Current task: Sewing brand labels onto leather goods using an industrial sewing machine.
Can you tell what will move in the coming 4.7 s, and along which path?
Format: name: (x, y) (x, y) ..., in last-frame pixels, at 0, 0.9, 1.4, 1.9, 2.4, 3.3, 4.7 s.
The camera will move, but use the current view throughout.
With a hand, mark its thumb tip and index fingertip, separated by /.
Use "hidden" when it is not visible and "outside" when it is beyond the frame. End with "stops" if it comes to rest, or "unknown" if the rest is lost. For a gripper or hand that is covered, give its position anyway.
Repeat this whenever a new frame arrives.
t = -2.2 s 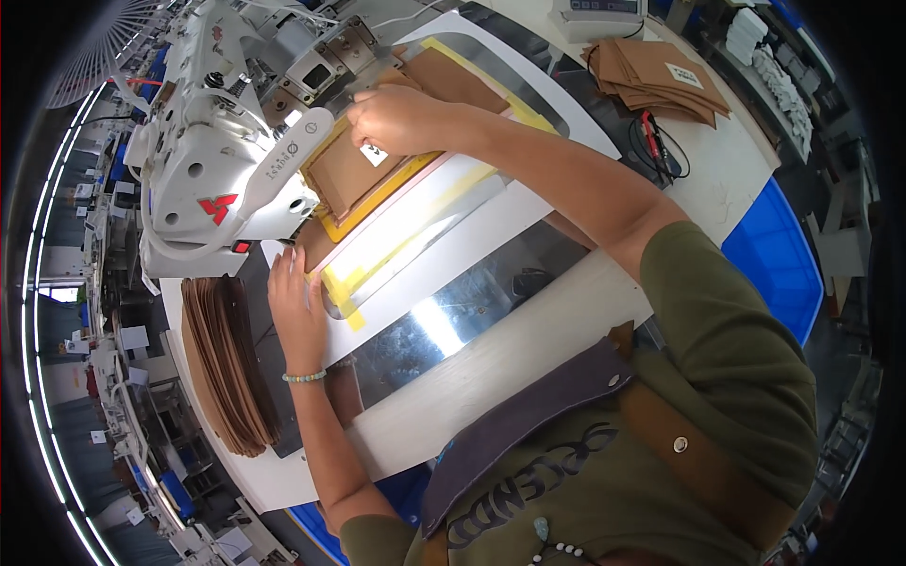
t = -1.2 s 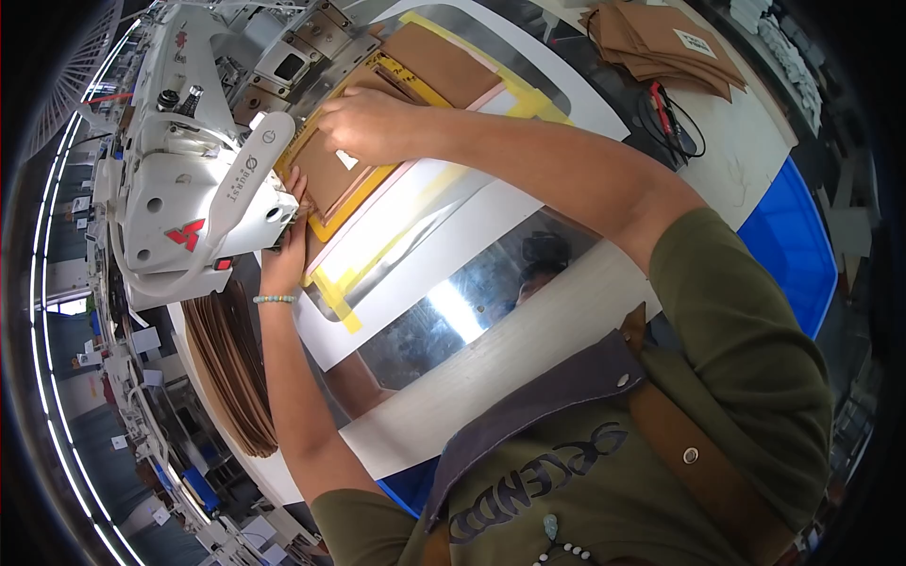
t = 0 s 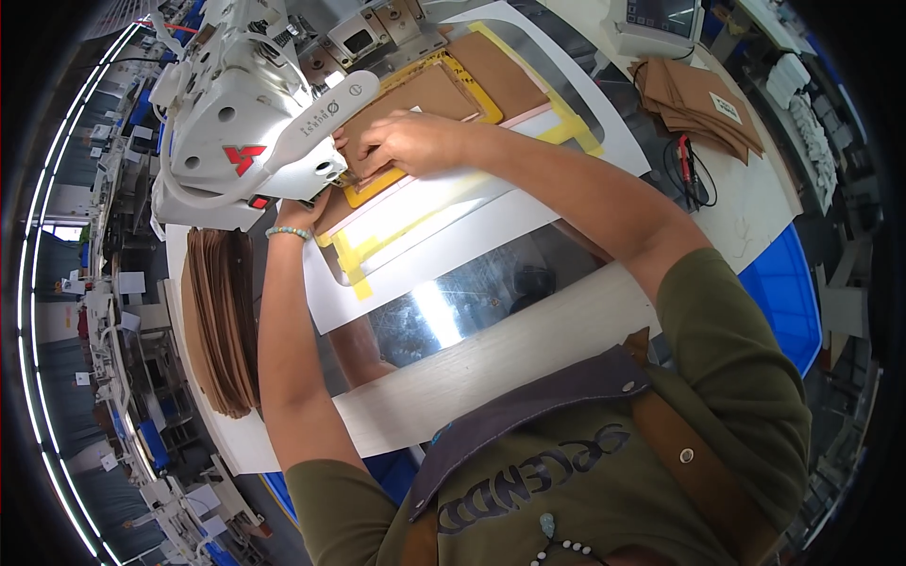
brown fabric panel with white brand label: (418, 123) (419, 126) (431, 167) (431, 178) (440, 172) (432, 175) (362, 220)
left hand: (329, 178)/(332, 159) (336, 166)/(340, 150) (308, 213)/(307, 201) (335, 244)/(338, 227) (403, 220)/(403, 186) (413, 216)/(401, 182) (394, 211)/(390, 185)
right hand: (393, 159)/(366, 177) (385, 160)/(366, 169) (398, 166)/(374, 174) (408, 169)/(390, 174) (500, 133)/(469, 122) (503, 138)/(476, 124) (428, 181)/(404, 170)

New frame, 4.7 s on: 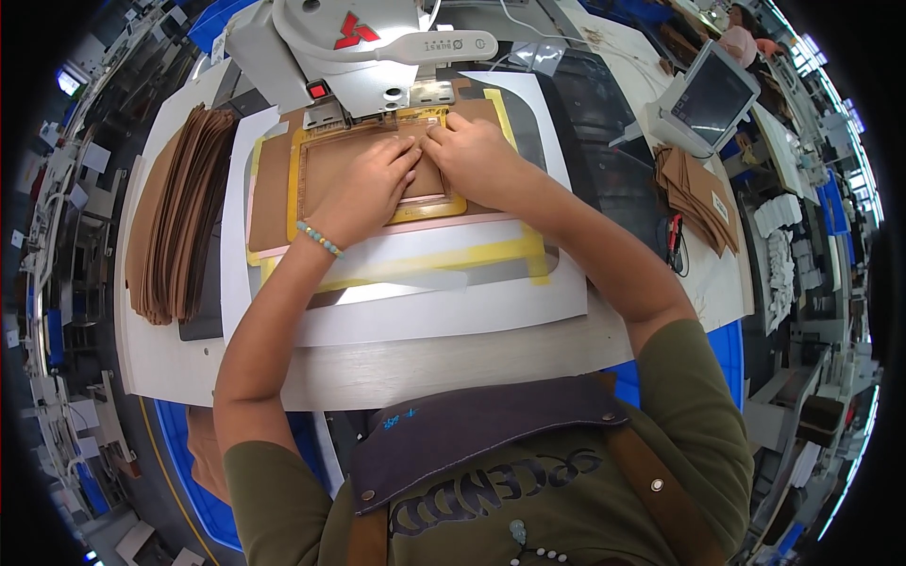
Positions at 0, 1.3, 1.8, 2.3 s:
brown fabric panel with white brand label: (374, 170) (344, 174) stops
left hand: (411, 173)/(417, 150) (354, 209)/(371, 181) (363, 213)/(384, 190) (368, 212)/(392, 191)
right hand: (448, 163)/(432, 144) (415, 159)/(387, 145) (420, 215)/(399, 200) (421, 217)/(401, 205)

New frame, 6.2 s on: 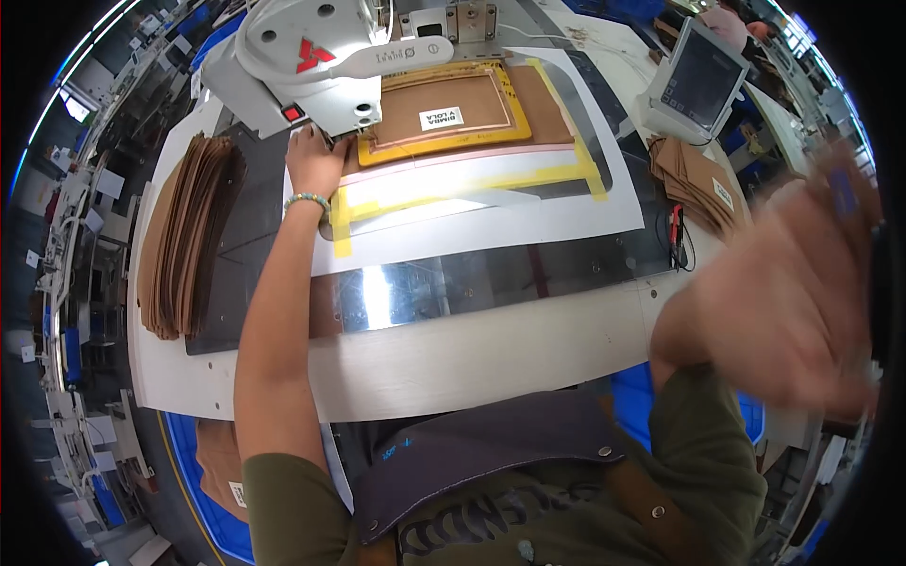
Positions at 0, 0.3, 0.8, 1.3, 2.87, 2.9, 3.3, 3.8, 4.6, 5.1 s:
brown fabric panel with white brand label: (442, 113) (430, 107) (203, 262) (239, 481) (212, 445) stops
translucent white strip: (453, 197) hidden hidden hidden (426, 200) (425, 200) (424, 204) (425, 202) (413, 154) (423, 147)
left hand: (345, 137)/(325, 126) (326, 132)/(323, 123) (127, 297)/(110, 269) (246, 540)/(227, 543) (420, 226)/(427, 193) (417, 221)/(419, 189) (399, 210)/(388, 200) (403, 204)/(401, 192) (386, 201)/(368, 168) (385, 199)/(368, 164)

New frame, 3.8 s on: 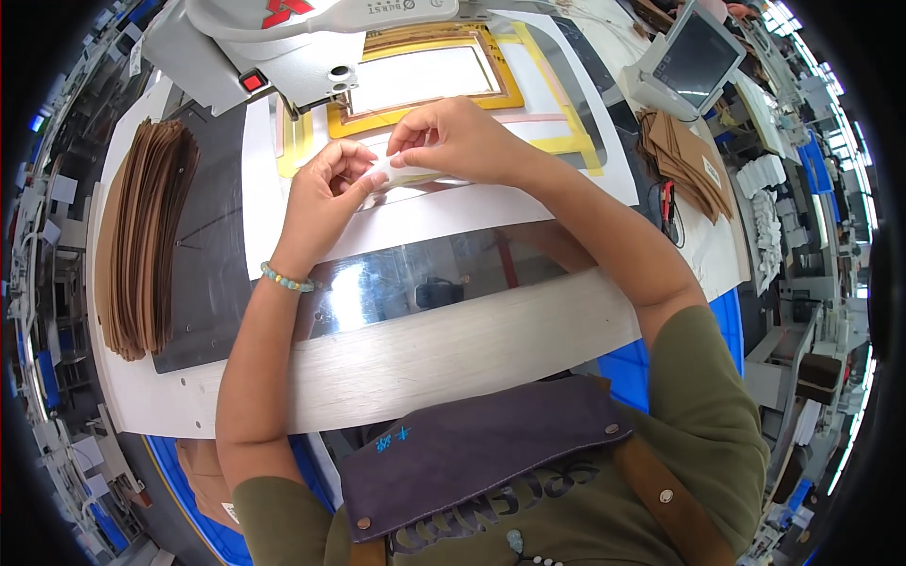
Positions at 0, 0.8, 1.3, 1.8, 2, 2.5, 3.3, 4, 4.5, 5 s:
translucent white strip: (396, 174) (382, 118) (394, 111) (415, 109) (411, 111) (434, 102) (520, 98) (524, 99) hidden hidden
left hand: (379, 180)/(376, 166) (359, 177)/(336, 141) (357, 175)/(335, 136) (358, 176)/(334, 128) (354, 177)/(333, 128) (355, 175)/(333, 129) (360, 181)/(332, 129) (361, 176)/(332, 133) (364, 178)/(336, 134) (369, 172)/(340, 135)
right hand: (400, 163)/(395, 154) (381, 111)/(374, 110) (378, 110)/(373, 105) (398, 110)/(389, 113) (394, 111)/(384, 113) (390, 106)/(382, 112) (478, 89)/(473, 86) (493, 82)/(482, 86) (460, 75)/(459, 83) (363, 96)/(360, 100)

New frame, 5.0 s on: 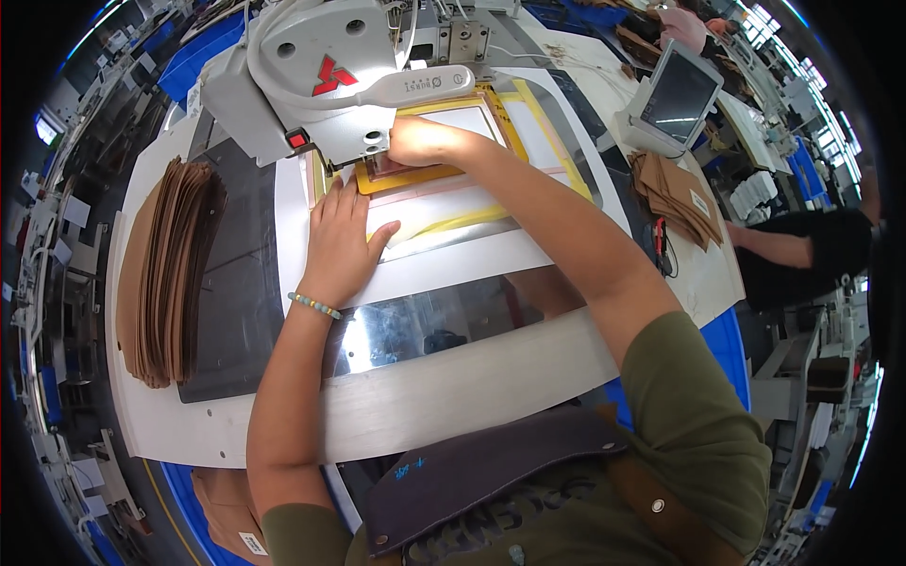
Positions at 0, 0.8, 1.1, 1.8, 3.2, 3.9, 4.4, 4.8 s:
plain brown fabric panel: hidden hidden hidden hidden hidden (175, 250) (258, 243) (267, 238)
left hand: (392, 224)/(364, 189) (142, 238)/(146, 236) (137, 254)/(139, 247) (138, 247)/(138, 247) (138, 245)/(139, 246) (179, 249)/(180, 234) (257, 323)/(258, 303) (213, 356)/(213, 339)
right hand: (384, 153)/(380, 156) (483, 141)/(470, 141) (473, 147)/(459, 147) (367, 148)/(368, 164) (496, 144)/(488, 153) (490, 211)/(469, 208) (357, 244)/(351, 243) (378, 230)/(380, 233)

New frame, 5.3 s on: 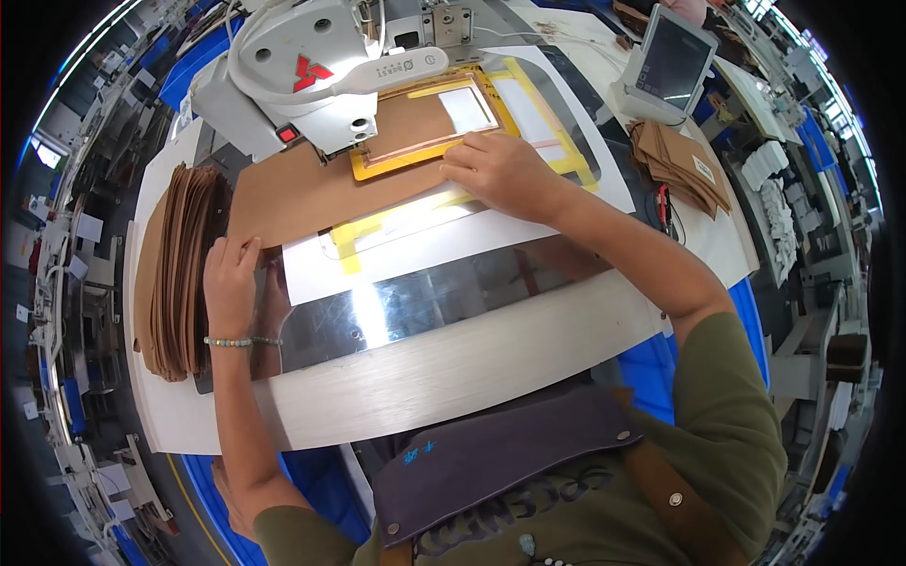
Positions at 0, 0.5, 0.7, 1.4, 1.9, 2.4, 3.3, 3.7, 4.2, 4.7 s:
plain brown fabric panel: (347, 167) (263, 250) (270, 243) (271, 244) (272, 234) (292, 217) (430, 123) stops
left hand: (246, 262)/(248, 245) (202, 367)/(198, 354) (205, 363)/(198, 348) (207, 359)/(201, 350) (208, 349)/(199, 337) (218, 315)/(204, 293) (326, 199)/(307, 177) (333, 220)/(332, 186) (332, 224)/(331, 187) (340, 221)/(326, 185)
right hand: (462, 177)/(464, 174) (446, 124)/(431, 127) (396, 135)/(381, 141) (397, 176)/(394, 168) (357, 229)/(356, 228) (394, 215)/(396, 211) (555, 142)/(544, 132) (543, 158)/(536, 128) (539, 169)/(541, 135) (548, 165)/(547, 129)

